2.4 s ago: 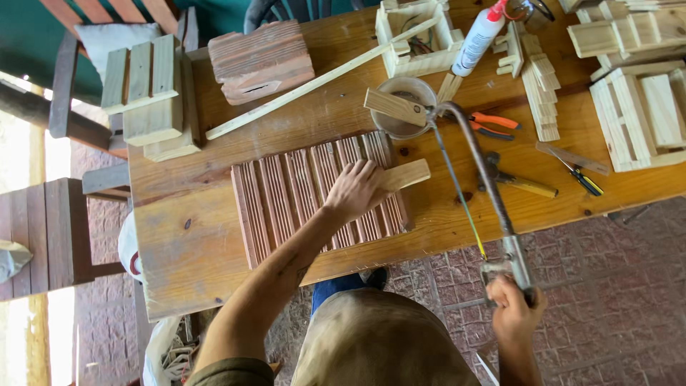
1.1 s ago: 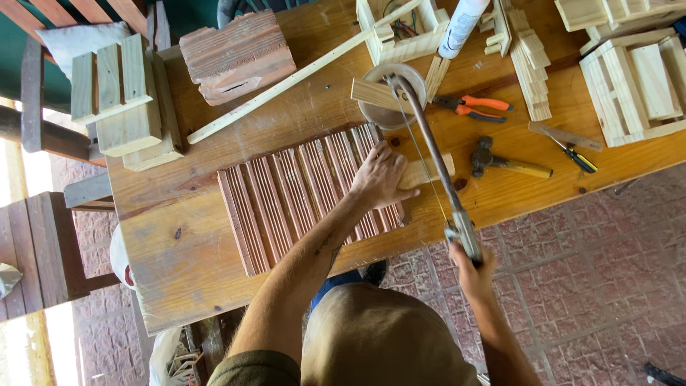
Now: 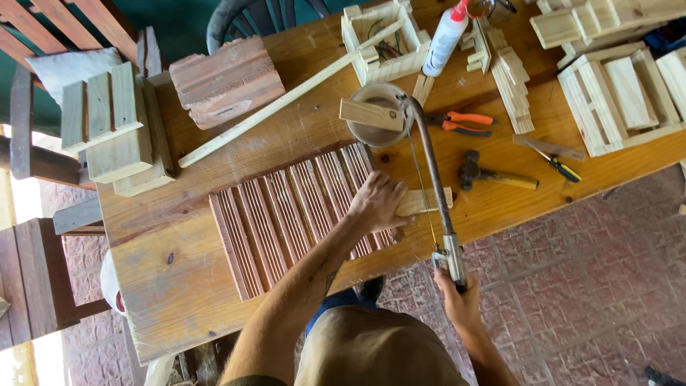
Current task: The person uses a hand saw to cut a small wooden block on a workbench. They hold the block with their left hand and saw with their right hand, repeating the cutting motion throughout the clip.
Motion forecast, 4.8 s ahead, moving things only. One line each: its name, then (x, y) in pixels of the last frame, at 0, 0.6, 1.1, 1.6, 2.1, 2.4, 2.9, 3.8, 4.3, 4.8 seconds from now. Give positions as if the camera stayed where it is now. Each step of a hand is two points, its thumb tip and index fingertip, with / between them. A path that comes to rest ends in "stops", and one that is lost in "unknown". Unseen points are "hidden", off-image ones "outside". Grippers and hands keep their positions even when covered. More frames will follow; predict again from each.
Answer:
metal-framed hacksaw: (437, 191) (416, 178) (406, 177) (406, 176) (410, 179) (412, 178) (417, 179) (426, 183) (429, 189) (443, 214)
small flat wooden block: (420, 200) (407, 188) (392, 185) (396, 183) (400, 179) (404, 180) stops
left hand: (415, 222)/(402, 194) (407, 209)/(390, 181) (364, 174)/(357, 151) (398, 201)/(379, 178) (392, 203)/(380, 180) (398, 202)/(386, 180) (405, 204)/(393, 174) (404, 205)/(391, 180) (406, 199)/(391, 174) (406, 200)/(391, 173)
right hand: (440, 270)/(446, 290) (428, 255)/(426, 259) (415, 244)/(417, 258) (420, 245)/(424, 259) (424, 248)/(430, 263) (428, 249)/(437, 268) (432, 249)/(432, 262) (437, 253)/(441, 273) (443, 272)/(446, 288) (453, 289)/(452, 299)

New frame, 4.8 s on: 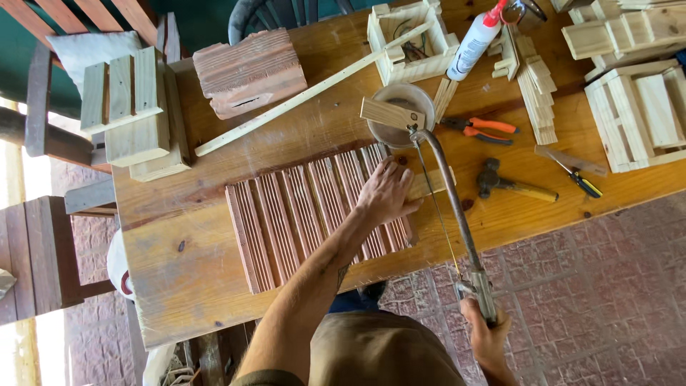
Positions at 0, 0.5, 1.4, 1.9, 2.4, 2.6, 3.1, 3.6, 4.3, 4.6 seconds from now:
metal-framed hacksaw: (460, 220) (448, 197) (453, 215) (455, 197) (445, 184) (457, 209) (457, 204) (462, 217) (451, 181) (449, 179)
small flat wooden block: (426, 183) (427, 183) (428, 185) (433, 191) stops
left hand: (423, 204)/(409, 174) (420, 207)/(408, 180) (423, 205)/(408, 184) (428, 212)/(413, 190) (424, 219)/(413, 194) (425, 216)/(412, 193) (425, 216)/(412, 194) (429, 211)/(413, 190) (426, 217)/(414, 193) (430, 213)/(415, 190)
right hand: (465, 296)/(464, 307) (456, 278)/(461, 298) (462, 289)/(468, 308) (455, 276)/(450, 276) (449, 251)/(454, 272) (455, 274)/(459, 295) (459, 277)/(460, 296) (467, 292)/(468, 307) (457, 263)/(460, 281) (456, 259)/(455, 271)

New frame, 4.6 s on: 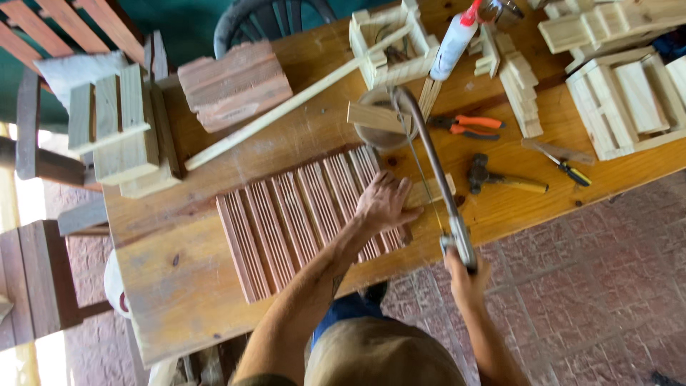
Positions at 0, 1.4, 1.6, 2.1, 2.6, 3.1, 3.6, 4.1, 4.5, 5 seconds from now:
metal-framed hacksaw: (441, 179) (441, 182) (461, 219) (457, 207) (444, 184) (441, 175) (441, 182) (453, 202) (451, 205) (457, 225)
right hand: (453, 259)/(452, 270) (451, 249)/(456, 270) (468, 288)/(473, 312) (463, 285)/(472, 308) (457, 262)/(450, 262) (448, 252)/(454, 270) (454, 258)/(447, 254) (462, 279)/(473, 301) (462, 281)/(468, 299) (469, 295)/(478, 316)

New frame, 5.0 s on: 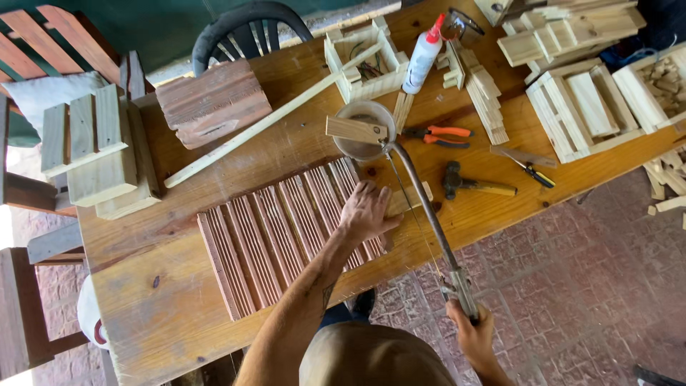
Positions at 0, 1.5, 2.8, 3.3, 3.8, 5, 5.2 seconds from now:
metal-framed hacksaw: (435, 227) (414, 181) (419, 180) (416, 178) (420, 195) (414, 181) (431, 215)
right hand: (450, 294)/(461, 314) (433, 256)/(426, 252) (435, 253)/(427, 250) (434, 252)/(428, 252) (433, 258)/(442, 280) (428, 258)/(433, 271) (442, 290)/(447, 308)

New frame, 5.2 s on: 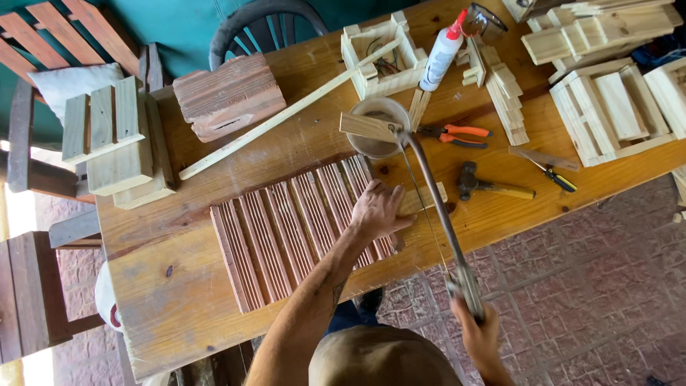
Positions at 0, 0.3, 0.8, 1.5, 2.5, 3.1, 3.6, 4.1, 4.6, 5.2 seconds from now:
metal-framed hacksaw: (445, 222) (432, 182) (439, 204) (434, 198) (451, 216) (443, 217) (447, 219) (452, 223) (446, 175) (526, 208)
right hand: (453, 299)/(458, 318) (444, 264)/(443, 274) (453, 282)/(460, 301) (446, 273)/(457, 294) (465, 294)/(461, 299) (455, 291)/(462, 311) (450, 291)/(456, 315) (458, 293)/(465, 320) (453, 247)/(456, 267) (524, 301)/(530, 328)

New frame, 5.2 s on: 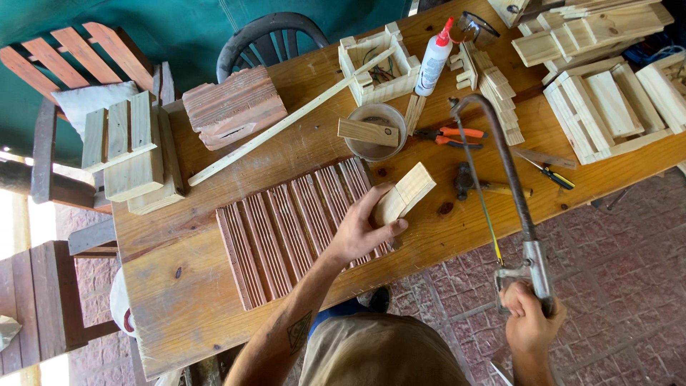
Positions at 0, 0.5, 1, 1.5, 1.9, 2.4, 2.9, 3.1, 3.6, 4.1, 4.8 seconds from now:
metal-framed hacksaw: (518, 198) (460, 195) (419, 205) (409, 201) (409, 203) (415, 207) (399, 178) (416, 185) (400, 179) (376, 163) (375, 154)
small flat wooden block: (403, 195) (383, 192) (383, 193) (384, 193) (383, 191) (389, 190) (389, 191) (392, 203) (386, 192) (377, 176) (375, 168)
left hand: (399, 221)/(395, 191) (381, 214)/(372, 183) (369, 169)/(356, 152) (363, 166)/(350, 160) (362, 179)/(348, 160) (361, 172)/(348, 156) (363, 174)/(351, 157) (364, 172)/(351, 158) (387, 210)/(373, 177) (369, 178)/(347, 155) (361, 155)/(357, 164)
right hand: (519, 289)/(525, 316) (471, 275)/(479, 305) (435, 279)/(432, 294) (438, 267)/(445, 285) (436, 272)/(439, 288) (439, 278)/(442, 294) (413, 238)/(417, 261) (417, 257)/(414, 263) (415, 248)/(419, 264) (388, 222)/(394, 240) (386, 215)/(391, 231)

